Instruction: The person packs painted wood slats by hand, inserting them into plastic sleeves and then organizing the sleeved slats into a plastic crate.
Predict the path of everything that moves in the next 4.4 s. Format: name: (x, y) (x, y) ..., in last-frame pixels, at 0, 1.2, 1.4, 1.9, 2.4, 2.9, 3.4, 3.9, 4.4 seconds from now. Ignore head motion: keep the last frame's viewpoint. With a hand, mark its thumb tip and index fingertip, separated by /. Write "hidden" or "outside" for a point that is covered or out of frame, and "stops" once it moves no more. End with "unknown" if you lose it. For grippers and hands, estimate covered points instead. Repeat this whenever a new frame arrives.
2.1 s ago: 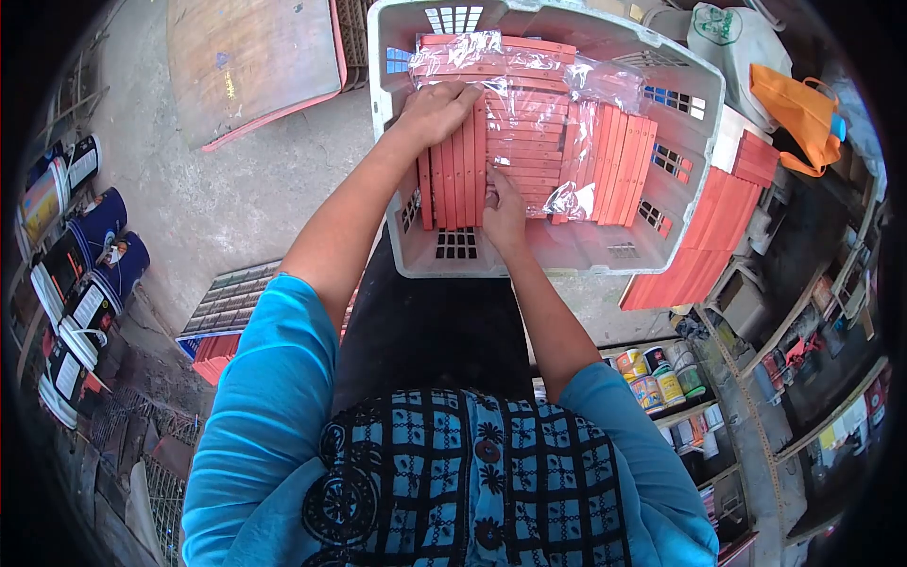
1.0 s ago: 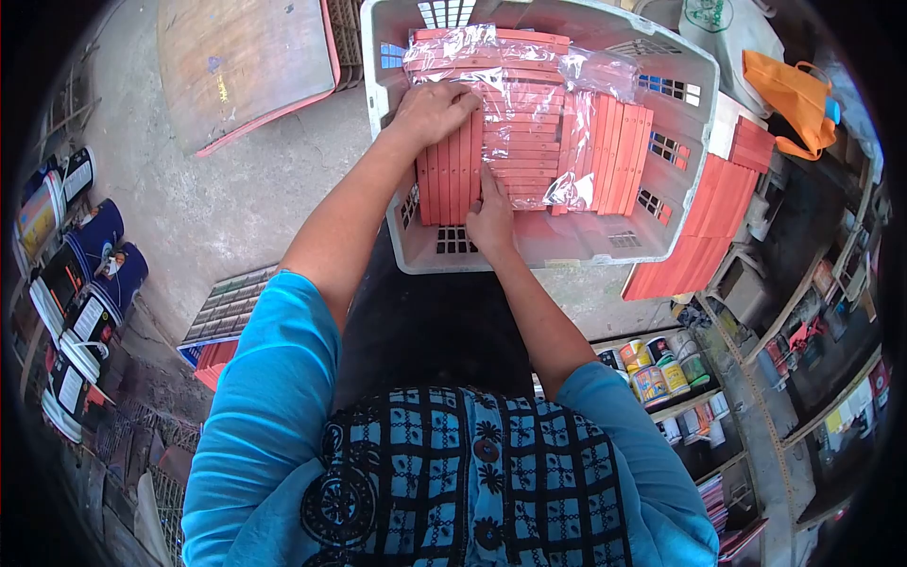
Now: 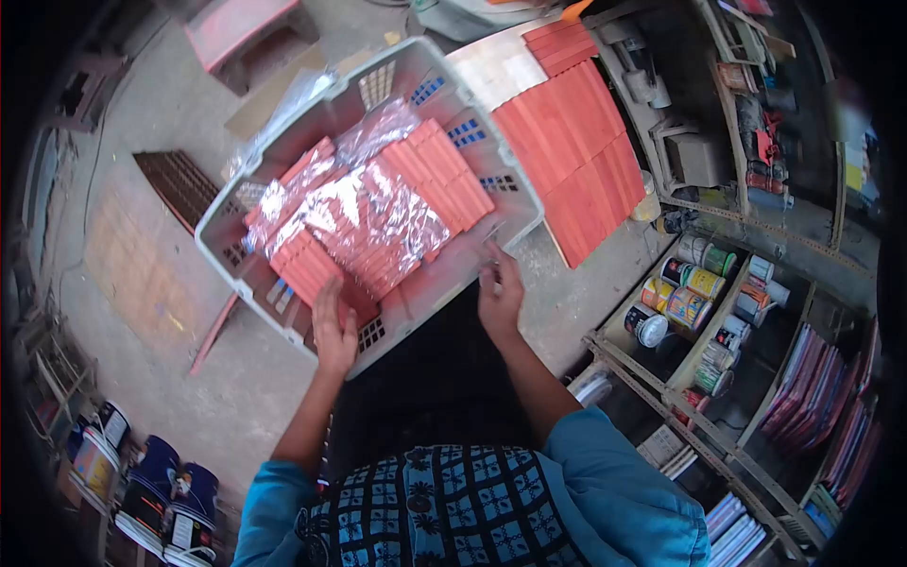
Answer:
bunch of red wooden slats: hidden (612, 169) (616, 167) (612, 166) (608, 170) (560, 137) stops
left hand: (352, 309)/(339, 280) (569, 220)/(555, 232) (567, 219)/(553, 233) (566, 217)/(551, 232) (568, 215)/(551, 231) (565, 219)/(551, 233) (564, 223)/(557, 230) stops
right hand: (490, 270)/(492, 246) (629, 169)/(633, 162) (636, 166)/(637, 161) (628, 167)/(637, 157) (624, 171)/(630, 161) (584, 126)/(592, 114) (618, 172)/(622, 165) (623, 172)/(625, 165) (615, 179)/(624, 167)

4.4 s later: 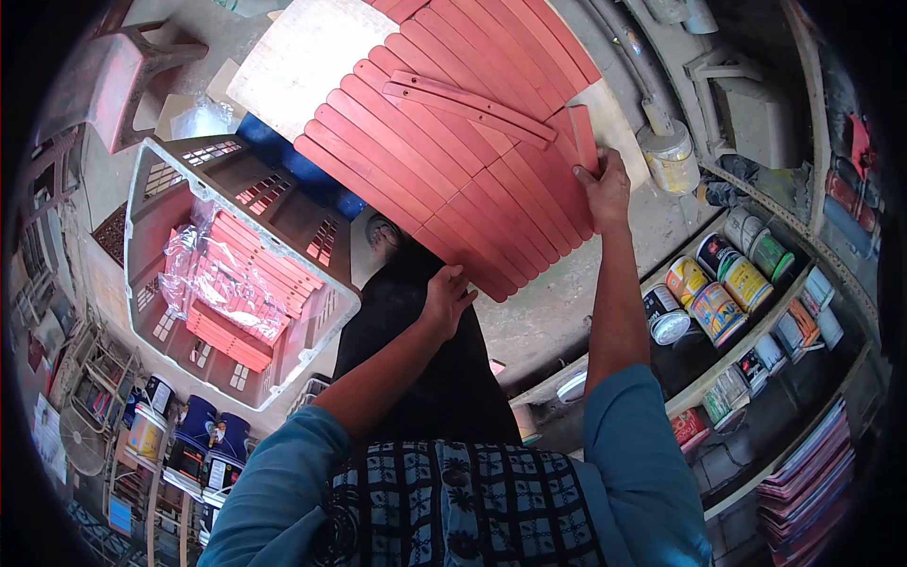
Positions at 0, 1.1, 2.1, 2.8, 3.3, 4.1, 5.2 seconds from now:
bunch of red wooden slats: (471, 109) (471, 109) (219, 296) (237, 306) (232, 312) (247, 316) (238, 314)
left hand: (457, 265)/(460, 263) (454, 265)/(457, 266) (371, 385)/(379, 362) (260, 423)/(267, 406) (188, 359)/(192, 342) (190, 309)/(186, 290) (465, 284)/(461, 266)
right hand: (577, 171)/(599, 146) (569, 122)/(592, 97) (187, 363)/(156, 301) (220, 339)/(192, 306) (232, 331)/(215, 301) (247, 333)/(231, 308) (579, 182)/(600, 159)

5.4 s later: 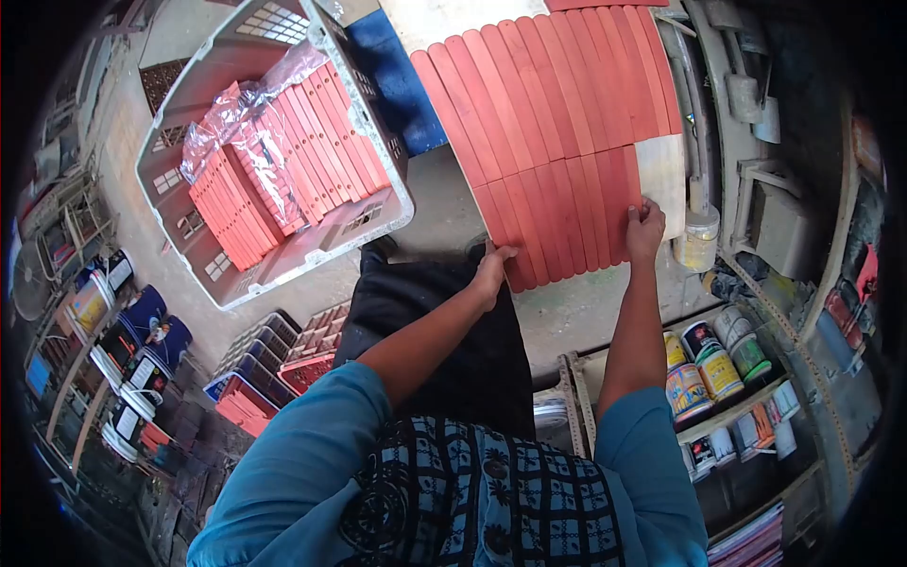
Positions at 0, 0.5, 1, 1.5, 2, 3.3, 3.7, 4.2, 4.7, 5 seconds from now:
bunch of red wooden slats: (621, 198) (627, 202) (619, 202) (627, 205) (600, 204) (276, 225) (198, 248) (197, 258) (200, 239) (206, 237)
left hand: (515, 249)/(505, 236) (513, 244)/(510, 239) (513, 247)/(512, 242) (511, 246)/(511, 241) (515, 244)/(512, 239) (262, 241)/(306, 213) (196, 255)/(218, 236) (186, 257)/(208, 236) (192, 248)/(214, 223) (206, 241)/(230, 222)
right hand: (630, 206)/(643, 197) (629, 211)/(638, 202) (627, 214)/(636, 199) (617, 213)/(629, 201) (583, 216)/(622, 190) (282, 293)/(300, 223) (205, 293)/(201, 248) (203, 250)/(204, 208) (205, 254)/(209, 215) (215, 278)/(202, 225)

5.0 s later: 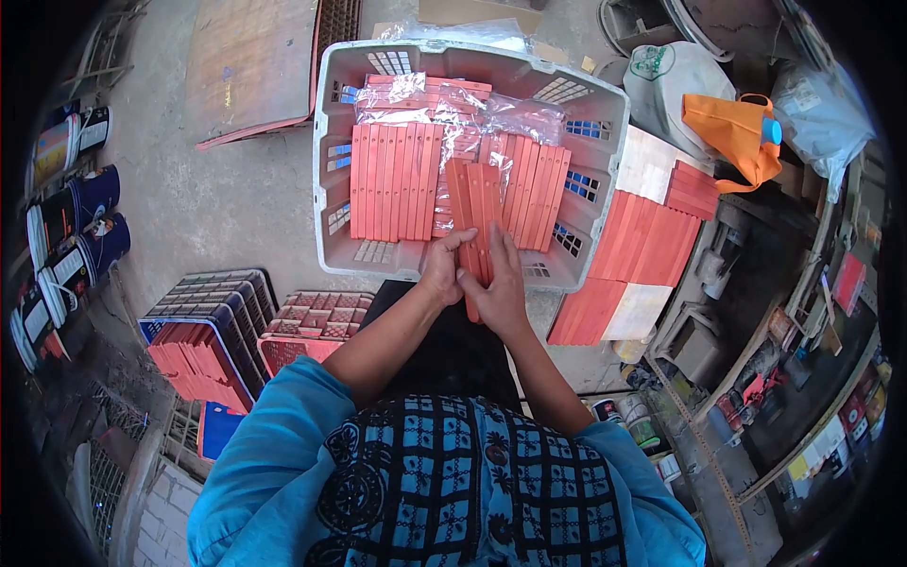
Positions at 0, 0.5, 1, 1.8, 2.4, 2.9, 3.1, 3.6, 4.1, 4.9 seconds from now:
bunch of red wooden slats: (475, 227) (543, 149) (579, 116) (581, 121) (590, 124) (604, 129) (614, 131) (606, 129) stops
left hand: (473, 231)/(489, 226) (486, 237)/(496, 225) (442, 237)/(455, 229) (458, 229)/(468, 224) (487, 199)/(499, 197) (534, 162)/(539, 163) (554, 114)/(554, 117) (573, 89)/(576, 107) (576, 100)/(562, 105) (584, 312)/(570, 309)
right hand: (470, 269)/(499, 224) (567, 194)/(555, 154) (584, 124)/(589, 124) (599, 120)/(596, 109) (610, 141)/(609, 98) (613, 145)/(631, 99) (636, 168)/(668, 139) (623, 159)/(650, 129) (605, 306)/(626, 304) (604, 314)/(612, 310)

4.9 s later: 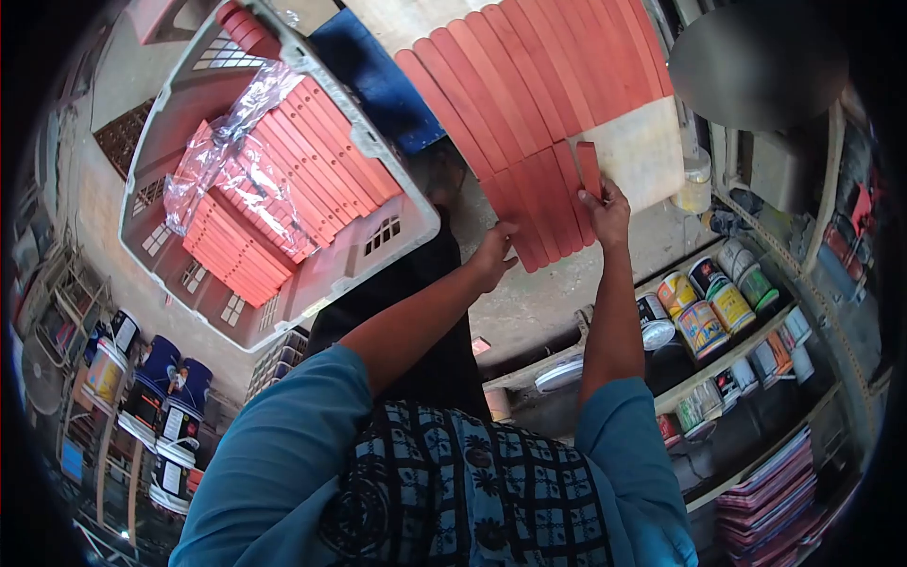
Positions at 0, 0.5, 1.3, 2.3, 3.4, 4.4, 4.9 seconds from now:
bunch of red wooden slats: (590, 181) (566, 183) (567, 183) (206, 197) (190, 157) (256, 62) (238, 77)
left hand: (520, 225)/(518, 221) (520, 219)/(524, 216) (517, 214)/(520, 214) (206, 262)/(229, 220) (223, 298)/(238, 273) (236, 285)/(251, 264) (239, 290)/(249, 270)
right hand: (581, 196)/(593, 181) (557, 202)/(580, 175) (555, 195)/(575, 172) (217, 213)/(184, 193) (195, 163)/(171, 151) (230, 69)/(246, 55) (212, 68)/(222, 55)

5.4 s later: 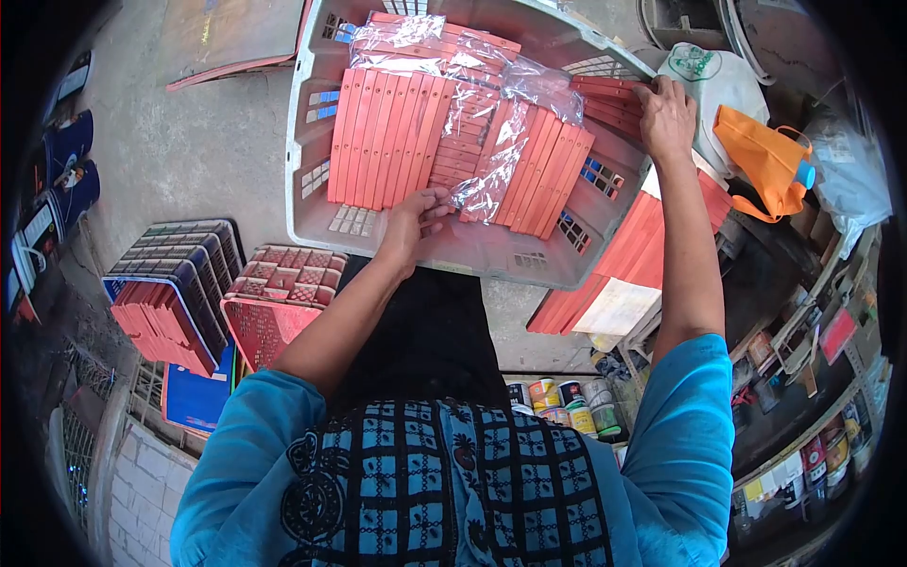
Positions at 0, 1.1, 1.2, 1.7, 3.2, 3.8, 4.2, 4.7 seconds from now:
bunch of red wooden slats: (615, 111) (621, 115) (621, 115) (620, 116) (644, 126) stops
left hand: (428, 197)/(446, 192) (450, 199)/(465, 197) (452, 198)/(465, 197) unknown
right hand: (647, 99)/(640, 92) (650, 119)/(634, 88) (652, 117)/(634, 89) (654, 125)/(635, 85) (682, 179)/(721, 160) (576, 316)/(599, 310) (586, 315)/(604, 308) (634, 289)/(651, 285)

